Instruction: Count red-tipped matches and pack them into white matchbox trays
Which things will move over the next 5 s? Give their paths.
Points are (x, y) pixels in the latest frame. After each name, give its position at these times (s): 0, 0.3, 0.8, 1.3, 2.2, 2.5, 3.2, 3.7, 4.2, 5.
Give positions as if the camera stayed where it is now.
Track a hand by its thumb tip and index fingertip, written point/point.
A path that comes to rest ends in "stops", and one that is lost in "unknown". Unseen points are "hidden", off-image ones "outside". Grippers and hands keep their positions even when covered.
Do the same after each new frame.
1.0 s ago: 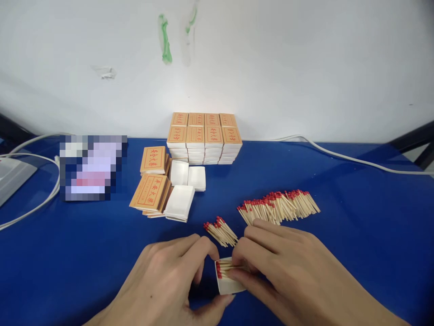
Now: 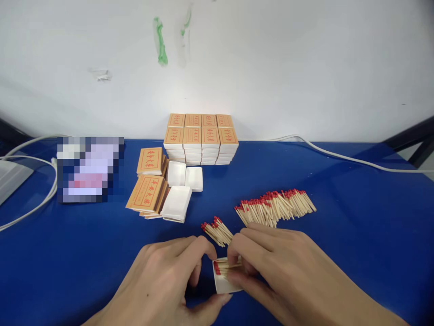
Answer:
white matchbox tray: (228, 276) (230, 275) (231, 292) (232, 290) (228, 263) (227, 262) (229, 264) (228, 264) (230, 271) (231, 276)
bunch of red-tipped matches: (227, 267) (228, 264) (228, 281) (230, 279) (228, 256) hidden hidden hidden hidden hidden
bunch of red-tipped matches: (220, 232) (220, 232) (220, 232) (224, 229) (229, 227) (231, 260) (228, 264) (227, 264) (229, 272) (229, 277)
left hand: (218, 282)/(210, 273) (220, 281)/(207, 273) (223, 285)/(210, 267) (208, 310)/(206, 289) (212, 270)/(215, 251) (216, 271)/(214, 252) (216, 271)/(214, 253) (217, 271)/(213, 253) (215, 280)/(214, 260) (213, 287)/(211, 270)
right hand: (232, 262)/(234, 266) (231, 255)/(225, 251) (218, 242)/(232, 239) (226, 227)/(234, 235) (240, 223)/(240, 231) (240, 258)/(242, 273) (238, 260)/(242, 274) (242, 255)/(246, 275) (235, 225)/(239, 221) (226, 236)/(229, 233)

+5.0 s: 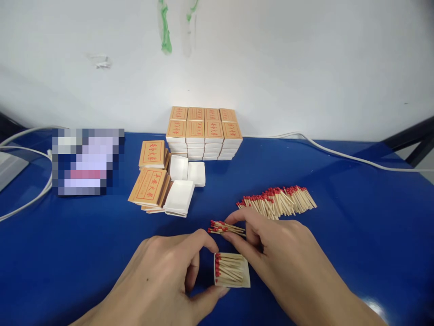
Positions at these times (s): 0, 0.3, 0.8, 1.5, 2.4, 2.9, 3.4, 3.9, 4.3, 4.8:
white matchbox tray: (232, 270) (229, 258) (228, 254) stops
bunch of red-tipped matches: (231, 271) (227, 258) (227, 258) hidden hidden hidden hidden hidden hidden hidden
bunch of red-tipped matches: (229, 227) (230, 228) (243, 244) (236, 256) (230, 254) (228, 253) stops
left hand: (214, 281)/(212, 264) (212, 266)/(214, 246) (218, 260)/(218, 241) (218, 264)/(214, 248) (220, 263)/(214, 247) (219, 261)/(213, 242) (219, 262)/(213, 243) (221, 262)/(213, 243) (221, 261)/(213, 244) (217, 261)/(213, 243)
right hand: (227, 231)/(231, 228) (233, 229)/(235, 229) (242, 238)/(245, 245) (244, 255)/(237, 259) (240, 254)/(239, 253) (237, 259)/(232, 265) (236, 258)/(233, 269) (238, 256)/(238, 271) (237, 253)/(237, 270) (238, 255)/(241, 269)

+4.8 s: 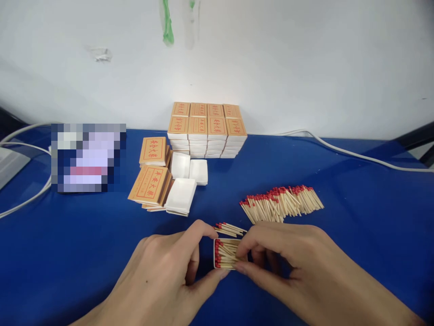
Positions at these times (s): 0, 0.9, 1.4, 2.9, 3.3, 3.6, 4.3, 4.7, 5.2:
small bunch of red-tipped matches: (231, 229) (231, 229) (231, 229) (239, 233) (239, 239) (233, 246) (229, 245) (229, 247) (230, 248)
right hand: (241, 256)/(245, 270) (238, 262)/(244, 274) (234, 262)/(239, 273) (278, 244)/(252, 243) (265, 240)/(248, 247) (254, 256)/(243, 264) (249, 253)/(242, 262) (241, 241)/(243, 259) (239, 241)/(238, 258)

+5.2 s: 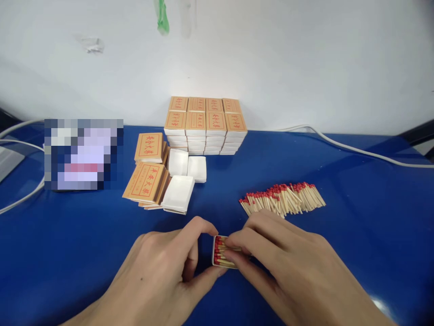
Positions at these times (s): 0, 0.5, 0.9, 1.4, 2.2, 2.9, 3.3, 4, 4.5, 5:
left hand: (223, 259)/(215, 244) (214, 262)/(213, 234) (222, 255)/(224, 248) (219, 257)/(220, 251) (218, 258)/(218, 248) (221, 256)/(231, 248) (215, 259)/(228, 258) (214, 250)/(224, 234) (215, 250)/(221, 239) (204, 246)/(223, 222)
right hand: (237, 240)/(237, 256) (247, 247)/(247, 253) (252, 246)/(247, 260) (245, 258)/(238, 263) (244, 236)/(245, 244) (237, 243)/(239, 250) (240, 238)/(230, 229) (240, 234)/(232, 241) (240, 236)/(234, 243) (241, 231)/(256, 253)

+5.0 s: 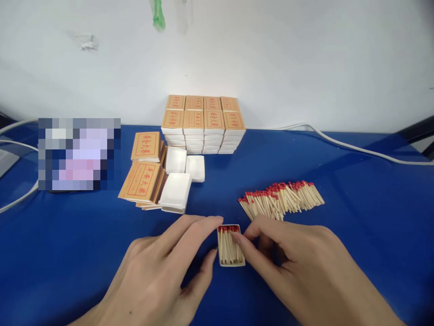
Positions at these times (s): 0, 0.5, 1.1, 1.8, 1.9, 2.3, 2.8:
left hand: (202, 246)/(222, 221) (216, 257)/(224, 225) (222, 258)/(226, 243) (221, 260)/(230, 243) (222, 262)/(234, 244) (221, 259)/(227, 234) (217, 252)/(220, 224)
right hand: (240, 230)/(256, 253) (238, 236)/(251, 255) (237, 236)/(250, 257) (237, 235)/(250, 256) (237, 235)/(250, 255) (238, 237)/(250, 258) (238, 235)/(233, 210)

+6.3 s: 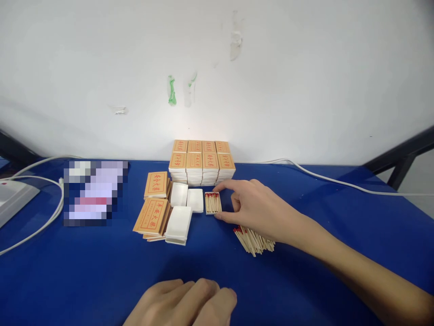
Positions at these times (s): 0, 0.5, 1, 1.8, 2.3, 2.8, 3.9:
stack of orange matchbox sleeves: (157, 185) (157, 185) (150, 185) stops
stack of orange matchbox sleeves: (152, 217) (152, 217) (149, 219) (148, 218) (148, 218) (147, 219) (140, 218)
stack of empty white trays: (178, 225) (178, 225) (178, 225) (179, 224) (178, 225) (176, 228) (167, 229)
right hand: (219, 213)/(215, 195) (217, 212)/(214, 196) (208, 212)/(208, 198) (212, 209)/(212, 194) (206, 240)/(205, 241) (185, 268)/(189, 252) (199, 228)/(197, 221)

